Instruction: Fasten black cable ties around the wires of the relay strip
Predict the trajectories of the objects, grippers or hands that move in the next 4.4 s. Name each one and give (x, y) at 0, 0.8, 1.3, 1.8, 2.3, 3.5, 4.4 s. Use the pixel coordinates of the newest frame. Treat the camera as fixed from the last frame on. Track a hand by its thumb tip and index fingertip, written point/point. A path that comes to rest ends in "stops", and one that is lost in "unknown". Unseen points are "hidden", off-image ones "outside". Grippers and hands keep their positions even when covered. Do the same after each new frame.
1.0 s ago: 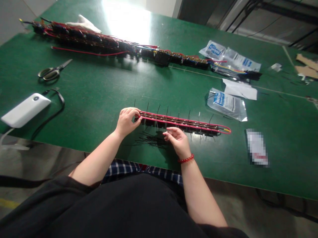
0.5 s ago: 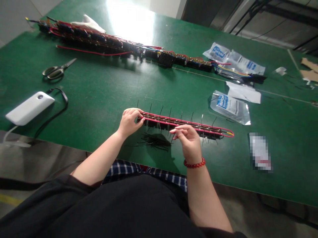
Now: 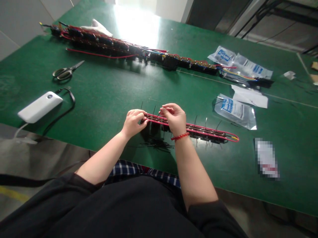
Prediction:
black cable tie: (160, 114) (155, 113) (154, 115) (153, 118) (152, 121) stops
left hand: (146, 120)/(144, 121) (147, 121)/(145, 121) (149, 125)/(152, 122) (147, 127)/(153, 128) (153, 121)/(153, 122) stops
right hand: (161, 107)/(163, 108) (156, 112)/(155, 112) (153, 116)/(152, 118) (153, 117)/(153, 119) stops

